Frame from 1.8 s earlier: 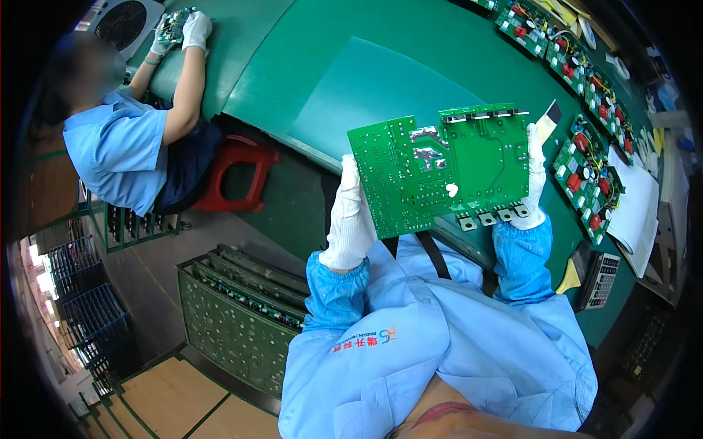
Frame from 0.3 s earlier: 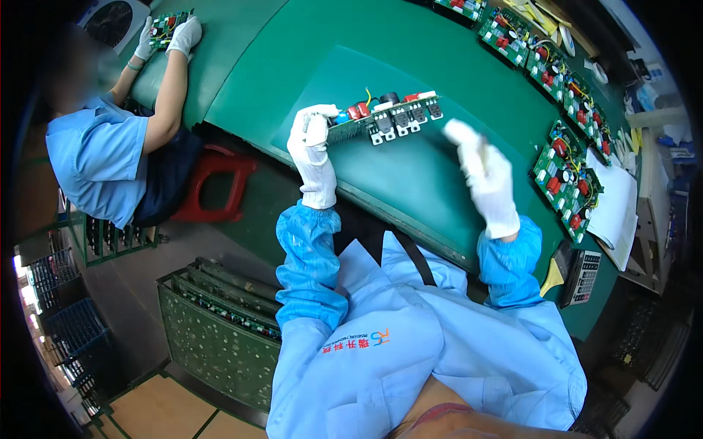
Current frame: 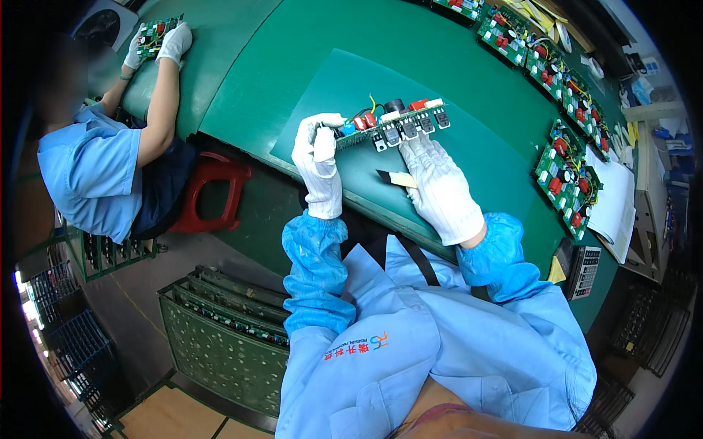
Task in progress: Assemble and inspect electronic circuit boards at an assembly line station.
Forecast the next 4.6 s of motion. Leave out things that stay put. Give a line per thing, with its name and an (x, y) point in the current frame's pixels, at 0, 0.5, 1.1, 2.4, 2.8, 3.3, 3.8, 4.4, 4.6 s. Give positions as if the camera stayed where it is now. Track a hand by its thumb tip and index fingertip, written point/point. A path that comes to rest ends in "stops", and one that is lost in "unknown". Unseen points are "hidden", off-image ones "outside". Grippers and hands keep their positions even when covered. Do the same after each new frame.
green circuit board: (389, 125) (384, 123) (378, 118) (438, 120) (441, 121) (442, 127) (441, 124) (426, 116) (417, 139)
flat blade tool with tape-wrapped handle: (401, 179) (378, 183) (399, 170) (444, 188) (403, 187) (387, 201) (416, 187) (498, 130) (498, 134)
left hand: (323, 128)/(334, 120) (318, 126)/(330, 120) (304, 122)/(324, 117) (377, 130)/(379, 111) (375, 133)/(380, 112) (376, 138)/(385, 119) (374, 135)/(382, 117) (363, 125)/(372, 113) (350, 140)/(352, 120)
right hand: (410, 182)/(405, 144) (387, 190)/(380, 154) (412, 170)/(407, 139) (452, 182)/(440, 154) (426, 181)/(411, 153) (407, 190)/(388, 168) (435, 183)/(418, 159) (485, 128)/(483, 107) (485, 129)/(468, 132)

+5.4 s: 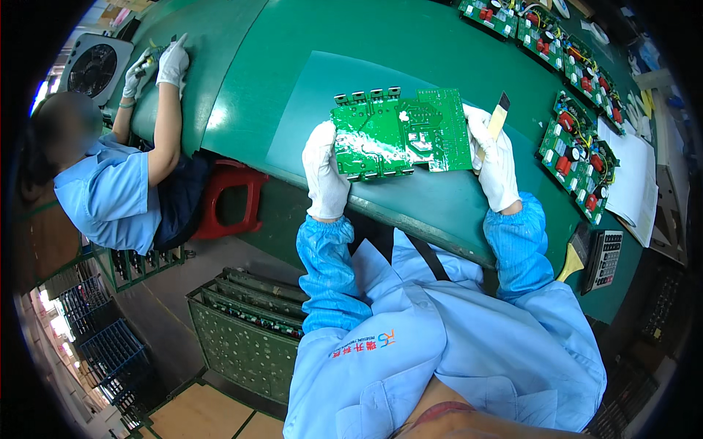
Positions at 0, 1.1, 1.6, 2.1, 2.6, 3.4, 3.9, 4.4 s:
green circuit board: (403, 135) (407, 155) (412, 171) (411, 170) (353, 142) (287, 160) (282, 161) (278, 162)
flat blade tool with tape-wrapped handle: (497, 123) (504, 125) (525, 131) (521, 131) (514, 120) (364, 199) (359, 201) (354, 199)
left hand: (326, 133)/(340, 124) (315, 147)/(339, 135) (299, 165)/(327, 143) (298, 169)/(327, 145) (303, 186)/(314, 163) (273, 216)/(261, 197) (254, 220)/(257, 195) (255, 219)/(255, 195)
right hand: (478, 118)/(460, 113) (485, 131)/(462, 115) (508, 143)/(480, 120) (505, 138)/(471, 113) (514, 125)/(496, 87) (390, 222)/(375, 210) (379, 219)/(378, 212) (376, 218)/(371, 211)

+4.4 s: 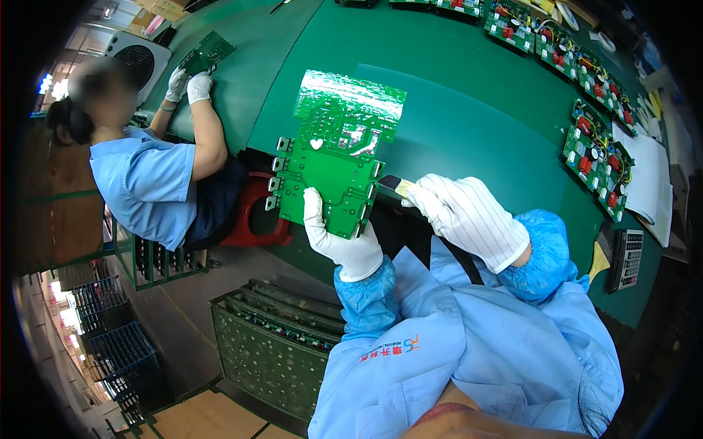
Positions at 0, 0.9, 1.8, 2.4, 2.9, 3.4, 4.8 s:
green circuit board: (338, 150) (324, 156) (327, 157) (349, 149) (350, 142) (352, 143) hidden
flat blade tool with tape-wrapped handle: (406, 189) (397, 192) (400, 194) (404, 188) (401, 210) (411, 182) (417, 192)
left hand: (312, 202)/(313, 180) (300, 212)/(304, 187) (302, 212)/(306, 188) (314, 190)/(319, 170) (315, 173)/(322, 159) (317, 180)/(323, 162) unknown
right hand: (426, 207)/(422, 199) (419, 210)/(412, 202) (419, 210)/(415, 201) (423, 210)/(413, 202) (415, 221)/(418, 214) (423, 195)/(426, 186) (427, 204)/(430, 184)

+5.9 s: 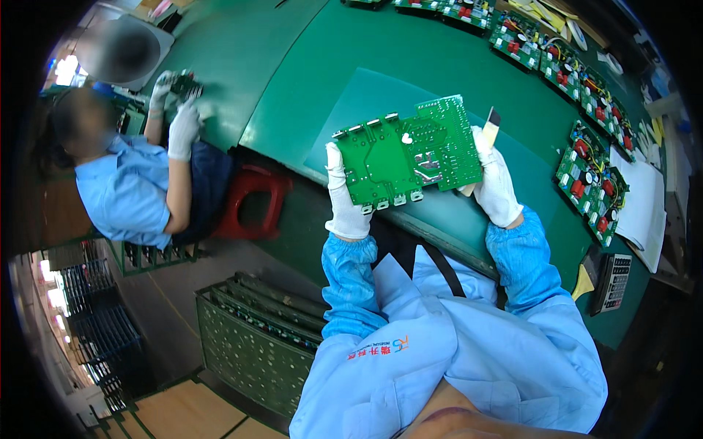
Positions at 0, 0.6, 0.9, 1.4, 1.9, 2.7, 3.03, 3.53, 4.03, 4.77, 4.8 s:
green circuit board: (409, 154) (407, 148) (407, 147) (409, 152) (411, 151) (415, 150) (415, 147) (407, 153) (419, 177) (449, 82) (451, 80)
flat blade tool with tape-wrapped handle: (489, 135) (480, 135) (480, 134) (484, 139) (483, 140) (484, 142) (485, 139) (485, 137) (506, 150) (520, 79) (521, 78)
left hand: (328, 145)/(362, 127) (336, 137)/(377, 125) (334, 138)/(371, 123) (333, 142)/(367, 129) (335, 139)/(363, 125) (353, 142)/(352, 136) (355, 143)/(359, 135) (332, 141)/(366, 130) (332, 145)/(370, 144) (398, 38)/(426, 52) (401, 39)/(427, 53)
right hand: (484, 132)/(453, 129) (474, 130)/(456, 148) (475, 129)/(456, 146) (475, 134)/(456, 142) (474, 138)/(457, 139) (474, 143)/(457, 135) (476, 138)/(459, 132) (476, 140)/(458, 137) (485, 175)/(477, 168) (511, 82)/(496, 75) (510, 79)/(495, 71)

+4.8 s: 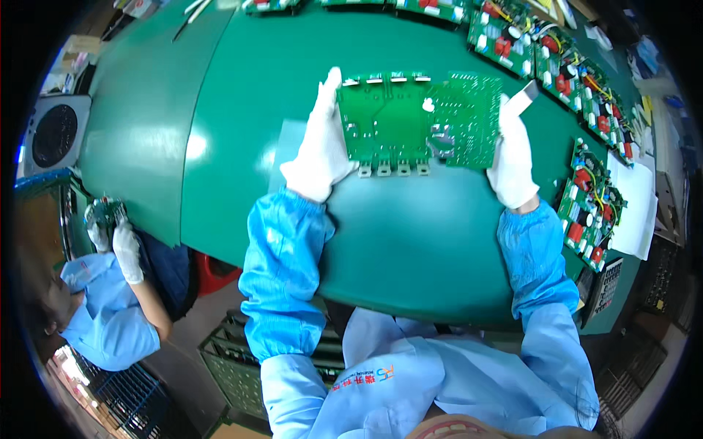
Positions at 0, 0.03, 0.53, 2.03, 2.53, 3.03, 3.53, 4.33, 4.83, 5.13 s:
green circuit board: (420, 122) (422, 119) (421, 129) (419, 126) (410, 127) (417, 137) (445, 163) (386, 149) (376, 179) (351, 192)
flat blade tool with tape-wrapped handle: (518, 104) (520, 103) (522, 108) (520, 106) (512, 105) (515, 104) (509, 103) (499, 120) (490, 158) (413, 217)
left hand: (336, 69)/(382, 79) (341, 68)/(384, 78) (327, 87)/(363, 86) (334, 86)/(364, 89) (325, 78)/(362, 88) (339, 88)/(374, 98) (368, 105)/(398, 117) (296, 94)/(335, 104) (314, 104)/(340, 104) (317, 98)/(361, 106)
right hand: (506, 110)/(483, 95) (505, 106)/(482, 90) (490, 124)/(486, 96) (502, 110)/(483, 91) (495, 112)/(472, 96) (495, 107)/(472, 92) (482, 116)/(461, 103) (486, 118)/(455, 109) (456, 159)/(449, 165) (401, 229)/(403, 244)

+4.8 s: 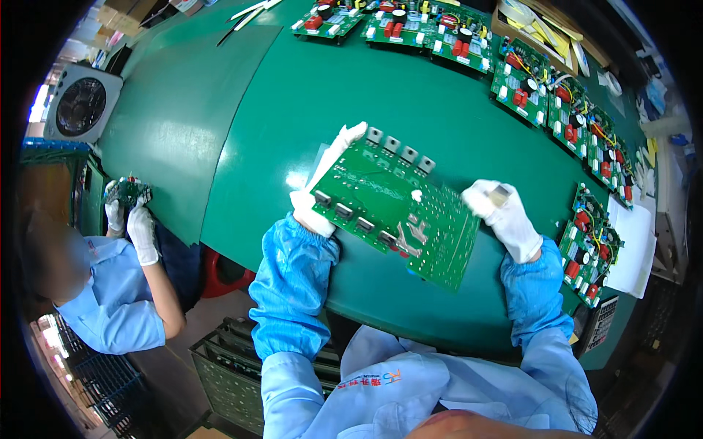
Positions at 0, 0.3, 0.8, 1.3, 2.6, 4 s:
green circuit board: (395, 209) (371, 218) (373, 222) (366, 225) (373, 225) (352, 218)
flat blade tool with tape-wrapped handle: (498, 196) (426, 246) (478, 181) (426, 144) (410, 152) (424, 157)
left hand: (347, 134)/(369, 136) (350, 129)/(388, 140) (363, 123)/(409, 145) (356, 133)/(398, 150) (353, 135)/(388, 144) (350, 131)/(402, 148)
right hand: (468, 196)/(461, 201) (415, 255)/(414, 270) (448, 193)/(454, 159) (450, 146)/(427, 128) (417, 156)/(421, 143) (412, 157)/(416, 146)

